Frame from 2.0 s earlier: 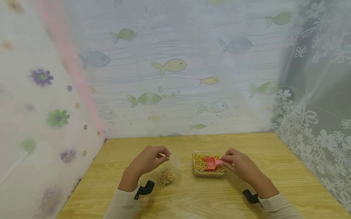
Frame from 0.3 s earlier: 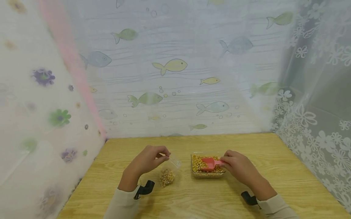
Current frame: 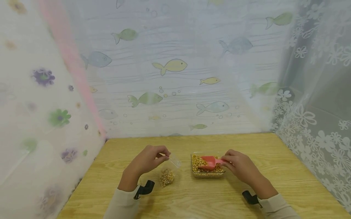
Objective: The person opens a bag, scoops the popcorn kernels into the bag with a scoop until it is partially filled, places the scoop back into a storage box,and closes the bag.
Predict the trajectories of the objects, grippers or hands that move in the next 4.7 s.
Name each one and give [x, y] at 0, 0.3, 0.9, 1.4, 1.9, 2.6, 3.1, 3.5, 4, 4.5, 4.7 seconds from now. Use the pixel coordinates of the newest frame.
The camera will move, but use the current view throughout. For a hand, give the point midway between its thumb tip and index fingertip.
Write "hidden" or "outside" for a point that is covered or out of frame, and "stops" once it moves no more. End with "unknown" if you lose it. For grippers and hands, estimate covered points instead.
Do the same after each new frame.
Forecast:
pink plastic scoop: [211, 162] [209, 160] [207, 157] [206, 156] [199, 156] [186, 155] [181, 158] [180, 159] [176, 160] [177, 157] [179, 156]
right hand: [219, 163] [219, 162] [218, 160] [216, 159] [210, 158] [197, 156] [193, 157] [189, 157] [184, 158] [186, 154] [189, 153]

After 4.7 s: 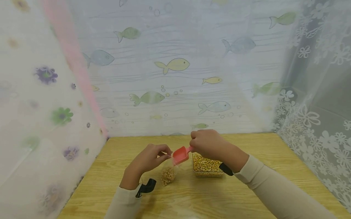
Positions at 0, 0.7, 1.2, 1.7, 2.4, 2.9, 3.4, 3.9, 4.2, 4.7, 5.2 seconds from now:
pink plastic scoop: [182, 155] [204, 152] [220, 156] [221, 160] [222, 160] [217, 163] [212, 164] stops
right hand: [192, 152] [215, 153] [230, 156] [229, 160] [229, 161] [223, 162] [219, 163] [216, 164] [215, 164] [216, 163] [219, 162]

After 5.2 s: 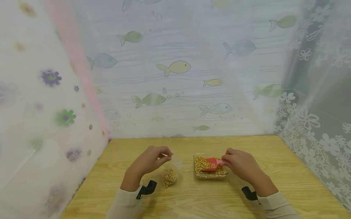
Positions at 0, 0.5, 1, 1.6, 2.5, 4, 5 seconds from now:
pink plastic scoop: [212, 164] [212, 161] [214, 159] [214, 160] [210, 156] [189, 159] [184, 162]
right hand: [220, 163] [221, 162] [223, 159] [225, 160] [221, 158] [200, 158] [194, 158]

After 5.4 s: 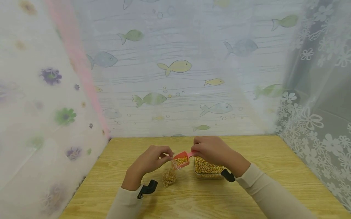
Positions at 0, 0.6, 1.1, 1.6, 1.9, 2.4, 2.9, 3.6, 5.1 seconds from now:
pink plastic scoop: [182, 159] [181, 160] [179, 161] [183, 159] [188, 156] [200, 157] [214, 158] [220, 159] [213, 164]
right hand: [192, 155] [189, 156] [188, 155] [194, 155] [200, 154] [211, 155] [225, 158] [229, 158] [220, 163]

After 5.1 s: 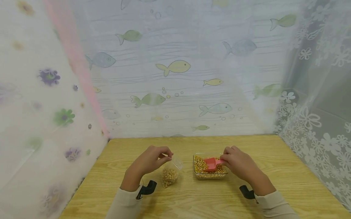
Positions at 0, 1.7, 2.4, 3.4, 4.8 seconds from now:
pink plastic scoop: [212, 164] [211, 159] [208, 159] [196, 155] [182, 159]
right hand: [219, 163] [221, 160] [218, 160] [207, 156] [191, 156]

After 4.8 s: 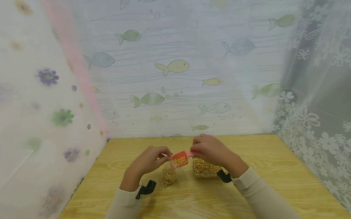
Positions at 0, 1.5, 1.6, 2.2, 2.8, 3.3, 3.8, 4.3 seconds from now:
pink plastic scoop: [181, 159] [190, 153] [193, 152] [216, 157] [219, 163] [215, 164] [211, 164] [209, 164]
right hand: [190, 156] [201, 150] [204, 150] [226, 156] [226, 162] [222, 163] [218, 163] [214, 163]

